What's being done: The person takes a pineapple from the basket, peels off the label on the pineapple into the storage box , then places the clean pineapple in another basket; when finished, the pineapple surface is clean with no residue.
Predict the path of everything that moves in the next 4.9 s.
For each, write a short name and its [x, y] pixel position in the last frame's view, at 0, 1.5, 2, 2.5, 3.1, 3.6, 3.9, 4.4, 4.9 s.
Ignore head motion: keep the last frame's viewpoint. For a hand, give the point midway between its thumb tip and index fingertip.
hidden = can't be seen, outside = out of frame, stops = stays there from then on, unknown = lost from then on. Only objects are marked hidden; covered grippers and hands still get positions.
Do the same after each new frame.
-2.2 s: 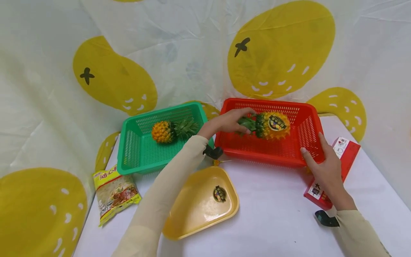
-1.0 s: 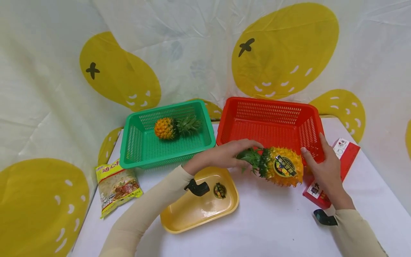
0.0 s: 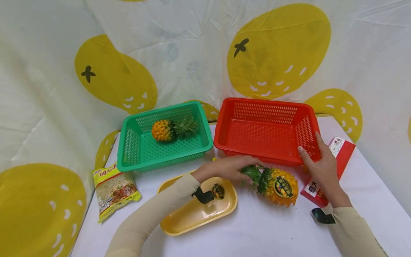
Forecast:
right hand: [314, 142] [302, 139] [281, 171] [270, 181] stops

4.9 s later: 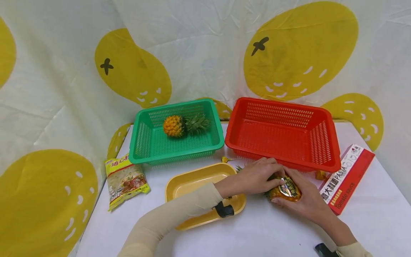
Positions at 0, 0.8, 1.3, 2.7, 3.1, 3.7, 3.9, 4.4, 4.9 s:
round black and gold label: [288, 188] [266, 169] [225, 144] [205, 182] [205, 191] [205, 193] stops
left hand: [289, 183] [264, 166] [224, 141] [206, 179] [207, 188] [205, 189] [209, 188] [229, 180] [256, 175]

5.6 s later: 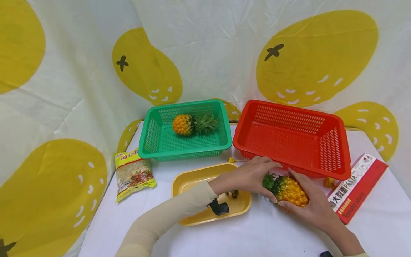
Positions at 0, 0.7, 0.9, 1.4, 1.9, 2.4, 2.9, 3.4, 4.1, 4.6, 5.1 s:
pineapple: [283, 189] [283, 190] [283, 190] [284, 193] [285, 193] [285, 193] [284, 193] [285, 197] [295, 198] [264, 168] [229, 141]
left hand: [285, 185] [293, 193] [293, 192] [290, 192] [290, 192] [289, 193] [289, 193] [291, 197] [302, 198] [271, 168] [235, 142]
right hand: [288, 186] [290, 186] [291, 186] [297, 185] [322, 168] [335, 158] stops

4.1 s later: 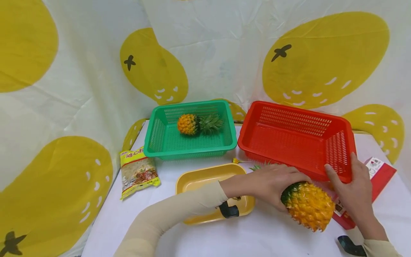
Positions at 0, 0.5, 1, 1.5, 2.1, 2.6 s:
pineapple: [299, 201] [269, 169] [234, 142] [203, 129] [202, 131] [204, 134]
left hand: [307, 201] [275, 170] [239, 143] [209, 131] [206, 132] [208, 135]

